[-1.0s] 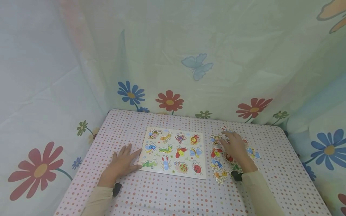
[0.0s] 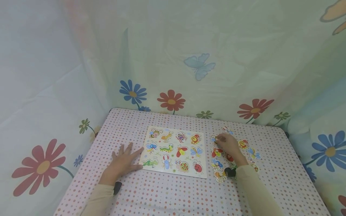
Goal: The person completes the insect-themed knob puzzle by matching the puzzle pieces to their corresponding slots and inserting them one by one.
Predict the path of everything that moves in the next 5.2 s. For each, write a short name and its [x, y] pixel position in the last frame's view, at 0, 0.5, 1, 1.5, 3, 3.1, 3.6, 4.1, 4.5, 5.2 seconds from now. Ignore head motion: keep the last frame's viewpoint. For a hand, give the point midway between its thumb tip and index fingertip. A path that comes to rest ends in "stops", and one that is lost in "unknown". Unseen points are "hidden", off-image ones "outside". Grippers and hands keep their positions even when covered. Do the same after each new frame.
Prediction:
striped bee puzzle piece with blue wings: [215, 140] [215, 140] [209, 139] [195, 137] [154, 134] stops
right hand: [224, 139] [224, 139] [218, 137] [206, 135] [163, 132] [162, 133] [162, 133] [161, 134] [163, 130] [183, 129]

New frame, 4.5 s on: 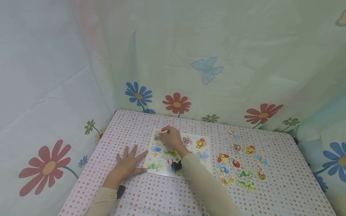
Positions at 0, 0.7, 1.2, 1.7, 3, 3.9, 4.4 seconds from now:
orange ant puzzle piece: [227, 181] [227, 181] [227, 181] [227, 181] [226, 182] [225, 182] [217, 172]
right hand: [168, 133] [188, 132] [209, 135] [228, 144] [233, 180] [232, 180] [223, 171]

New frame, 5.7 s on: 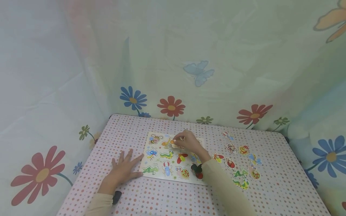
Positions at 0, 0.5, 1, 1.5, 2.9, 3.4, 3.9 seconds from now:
orange ant puzzle piece: [174, 143] [166, 142] stops
right hand: [181, 141] [174, 140] [172, 142] [172, 142] [187, 137] [203, 139] [226, 139]

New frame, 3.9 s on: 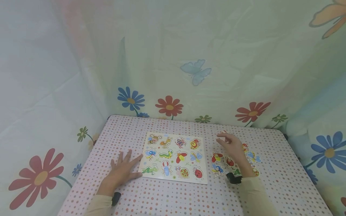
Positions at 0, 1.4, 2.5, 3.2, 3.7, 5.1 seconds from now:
striped spider puzzle piece: hidden [229, 146] [225, 146] [211, 143] [201, 142] [181, 143]
right hand: [225, 137] [239, 145] [234, 145] [219, 142] [209, 141] [188, 142]

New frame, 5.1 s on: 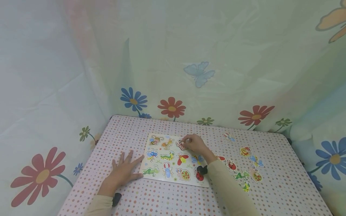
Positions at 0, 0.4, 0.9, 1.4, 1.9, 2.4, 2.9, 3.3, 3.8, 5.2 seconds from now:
yellow and red bug puzzle piece: [245, 151] [245, 151] [245, 151] [245, 151] [245, 151] [245, 151] [245, 151] [245, 151] [245, 151] [227, 147]
right hand: [190, 144] [190, 144] [189, 144] [196, 142] [209, 142] [227, 144] [249, 144] [255, 147] [255, 151] [237, 146]

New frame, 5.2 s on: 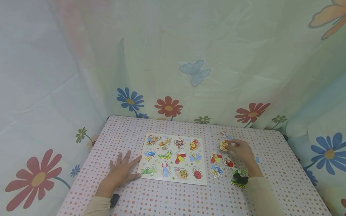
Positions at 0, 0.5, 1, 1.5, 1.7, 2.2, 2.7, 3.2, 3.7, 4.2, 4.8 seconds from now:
yellow and red bug puzzle piece: [224, 145] [208, 144] [197, 144] [193, 145] stops
right hand: [234, 144] [218, 143] [207, 142] [203, 143] [202, 144] [202, 144] [202, 144] [208, 143] [218, 149] [224, 159] [224, 169]

